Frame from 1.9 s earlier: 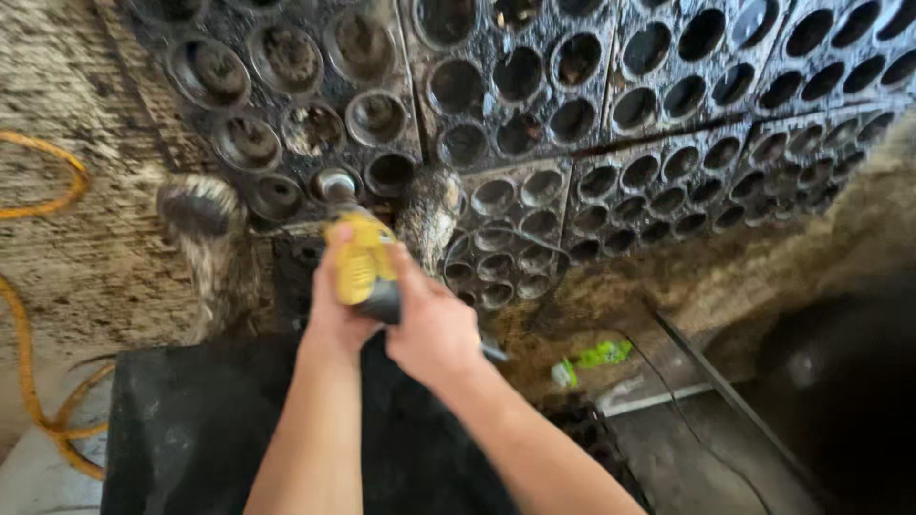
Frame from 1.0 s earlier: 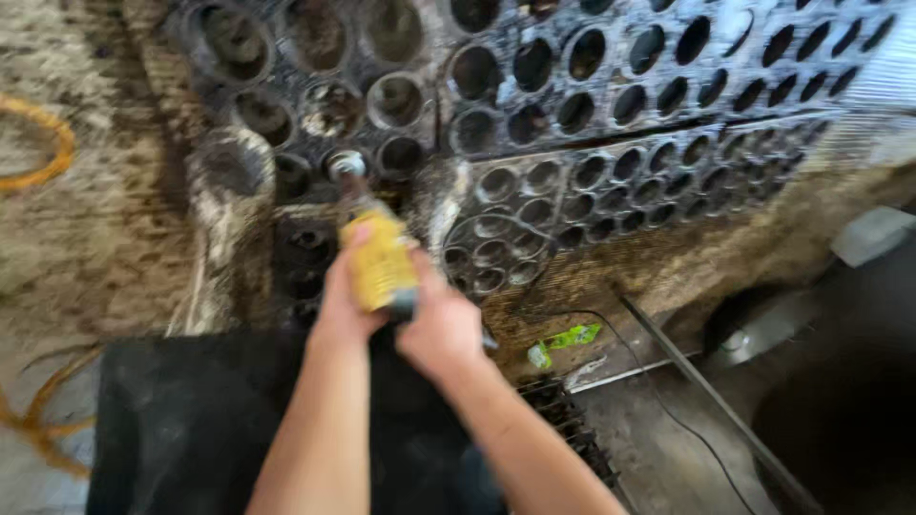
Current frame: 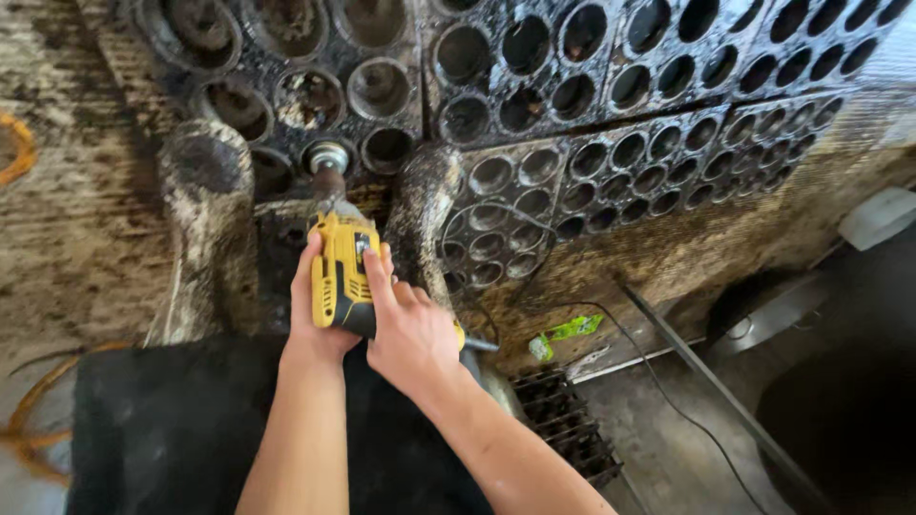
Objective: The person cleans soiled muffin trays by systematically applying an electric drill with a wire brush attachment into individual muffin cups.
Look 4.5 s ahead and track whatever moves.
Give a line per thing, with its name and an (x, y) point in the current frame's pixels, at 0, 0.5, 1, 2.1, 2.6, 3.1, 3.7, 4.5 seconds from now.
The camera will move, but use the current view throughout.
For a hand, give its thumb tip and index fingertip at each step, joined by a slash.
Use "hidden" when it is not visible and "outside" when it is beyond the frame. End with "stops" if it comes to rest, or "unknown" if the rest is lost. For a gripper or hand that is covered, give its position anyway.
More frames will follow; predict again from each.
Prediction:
yellow electric drill with wire brush: (345, 265) (443, 283) (477, 225) (436, 225) (421, 227) (586, 307) (401, 152) (145, 26)
left hand: (312, 230)/(368, 225) (433, 252)/(426, 256) (482, 195)/(418, 223) (412, 190)/(427, 196) (415, 189)/(440, 191) (400, 325)/(428, 317) (339, 62)/(396, 91) outside/(201, 0)
right hand: (379, 333)/(376, 240) (473, 358)/(485, 276) (489, 296)/(487, 254) (435, 280)/(469, 211) (451, 293)/(466, 215) (581, 400)/(611, 338) (426, 263)/(453, 132) (173, 164)/(218, 5)

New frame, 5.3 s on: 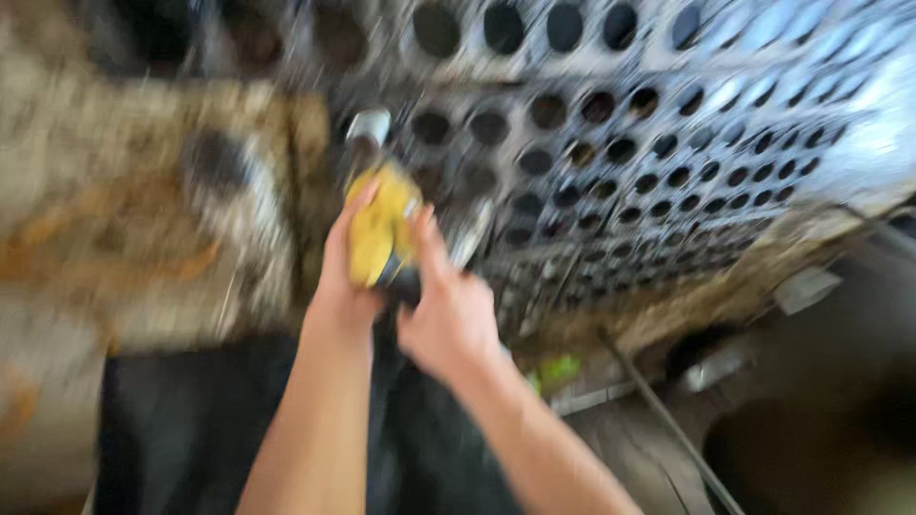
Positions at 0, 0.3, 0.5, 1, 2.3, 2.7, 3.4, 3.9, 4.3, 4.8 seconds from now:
yellow electric drill with wire brush: (382, 226) (373, 228) (427, 245) (515, 253) (447, 213) (510, 204) (508, 205) (460, 234) (447, 212) (548, 256)
left hand: (376, 178)/(400, 171) (358, 187)/(386, 179) (414, 212)/(432, 214) (518, 219)/(494, 227) (438, 178)/(458, 183) (498, 149)/(500, 154) (488, 169)/(498, 170) (445, 198)/(476, 196) (419, 178)/(458, 178) (543, 224)/(542, 228)
right hand: (414, 295)/(438, 197) (396, 307)/(418, 203) (458, 343)/(476, 254) (530, 325)/(542, 264) (468, 287)/(497, 204) (510, 261)/(522, 204) (521, 256)/(538, 184) (481, 300)/(504, 208) (451, 281)/(485, 190) (557, 331)/(587, 263)

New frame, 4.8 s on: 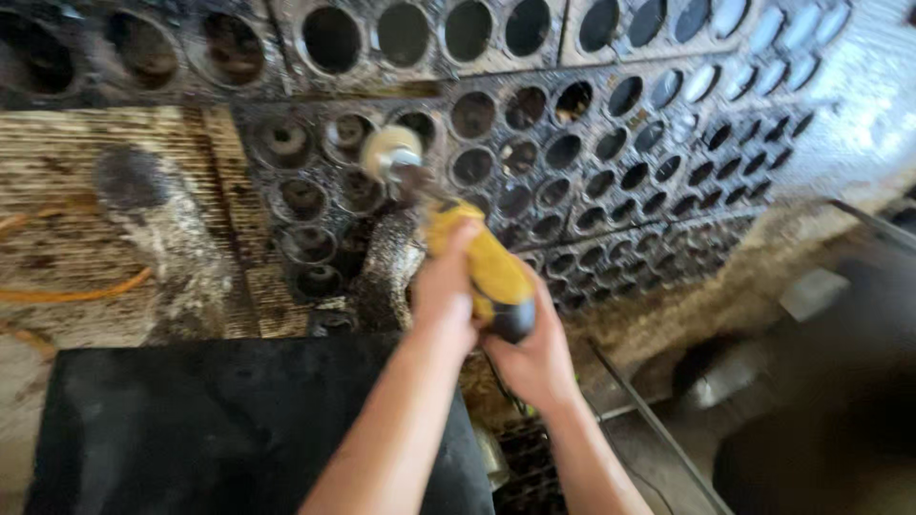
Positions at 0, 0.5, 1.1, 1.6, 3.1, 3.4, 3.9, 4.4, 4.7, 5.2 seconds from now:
yellow electric drill with wire brush: (475, 257) (505, 220) (438, 202) (429, 210) (241, 346) (98, 186) (97, 130) (63, 158) (49, 161) (84, 78)
left hand: (467, 225)/(476, 232) (499, 182)/(454, 221) (421, 168)/(443, 169) (412, 169)/(436, 173) (202, 289)/(276, 288) (59, 137)/(142, 138) (57, 82)/(129, 96) (39, 130)/(115, 132) (28, 135)/(109, 125) (29, 4)/(135, 48)
right hand: (487, 336)/(509, 261) (507, 279)/(515, 236) (463, 269)/(479, 182) (449, 277)/(471, 189) outside/(310, 341) (146, 303)/(135, 141) (135, 222)/(155, 115) (104, 270)/(78, 126) (104, 264)/(51, 109) (108, 184)/(118, 35)

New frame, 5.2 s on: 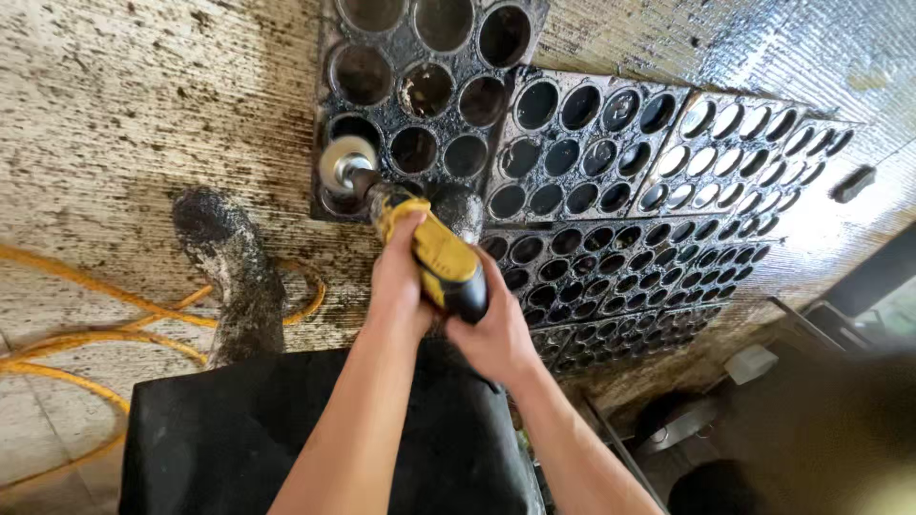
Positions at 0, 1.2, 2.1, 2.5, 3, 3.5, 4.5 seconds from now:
yellow electric drill with wire brush: (429, 250) (375, 222) (456, 188) (359, 170) (380, 172) (460, 143) (378, 82)
left hand: (412, 211)/(430, 219) (355, 190)/(380, 191) (443, 138)/(443, 160) (342, 132)/(380, 151) (367, 134)/(397, 150) (453, 80)/(444, 128) (370, 40)/(396, 66)
right hand: (450, 316)/(467, 240) (401, 306)/(419, 210) (459, 254)/(483, 193) (366, 256)/(413, 149) (397, 250)/(432, 159) (457, 217)/(486, 155) (398, 188)/(446, 104)

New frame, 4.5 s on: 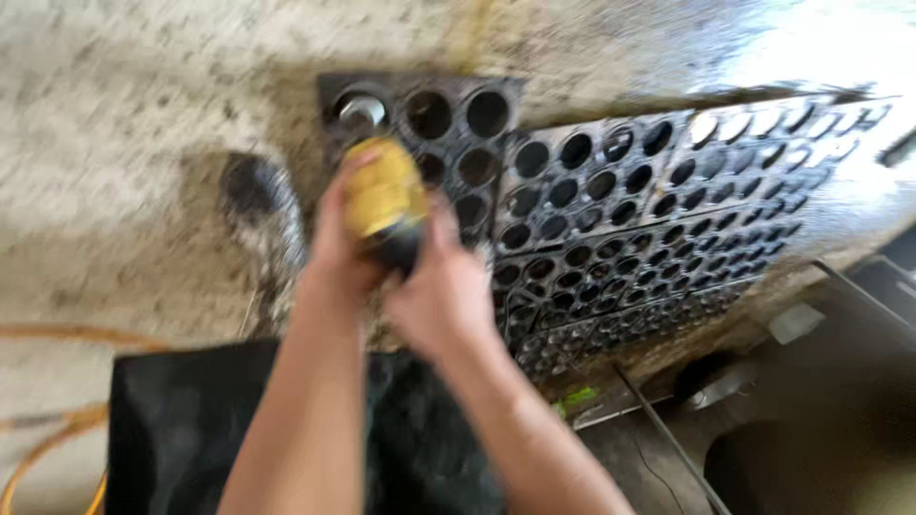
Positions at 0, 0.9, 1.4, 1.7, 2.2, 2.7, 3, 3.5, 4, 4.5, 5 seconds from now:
yellow electric drill with wire brush: (382, 193) (502, 243) (489, 187) (457, 196) (531, 232) (549, 187) (522, 186) (575, 241) (548, 241) (569, 260) (493, 232)
left hand: (371, 161)/(397, 162) (484, 201)/(476, 214) (472, 147)/(481, 158) (440, 162)/(461, 166) (520, 191)/(507, 202) (543, 139)/(539, 141) (507, 149)/(526, 159) (579, 199)/(553, 190) (546, 200)/(538, 199) (573, 227)/(501, 258) (484, 201)/(498, 203)
right hand: (409, 285)/(442, 203) (507, 314)/(535, 247) (491, 246)/(538, 176) (469, 265)/(504, 183) (540, 300)/(573, 237) (554, 244)/(586, 182) (534, 249)/(570, 177) (567, 300)/(585, 250) (539, 288)/(572, 237) (575, 330)/(578, 276) (504, 301)/(536, 233)

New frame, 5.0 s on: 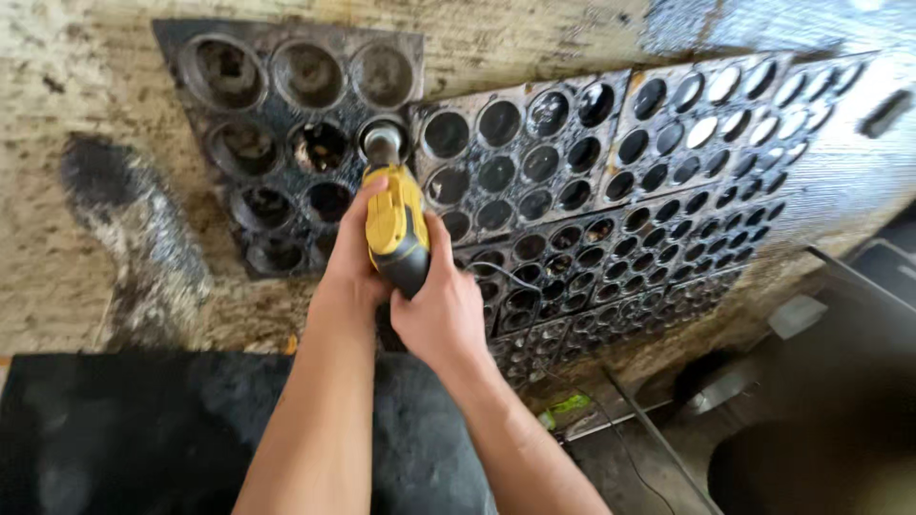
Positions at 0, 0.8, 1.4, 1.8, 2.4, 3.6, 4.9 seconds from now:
yellow electric drill with wire brush: (395, 217) (460, 281) (448, 279) (379, 266) (424, 290) (368, 316) (316, 298)
left hand: (383, 182)/(408, 186) (454, 249)/(467, 248) (439, 244)/(411, 269) (364, 236)/(384, 229) (405, 267)/(427, 264) (348, 287)/(383, 287) (296, 276)/(325, 273)
right hand: (409, 295)/(442, 215) (474, 351)/(500, 283) (450, 340)/(456, 288) (389, 335)/(418, 264) (446, 355)/(463, 287) (390, 381)/(407, 303) (331, 371)/(363, 291)

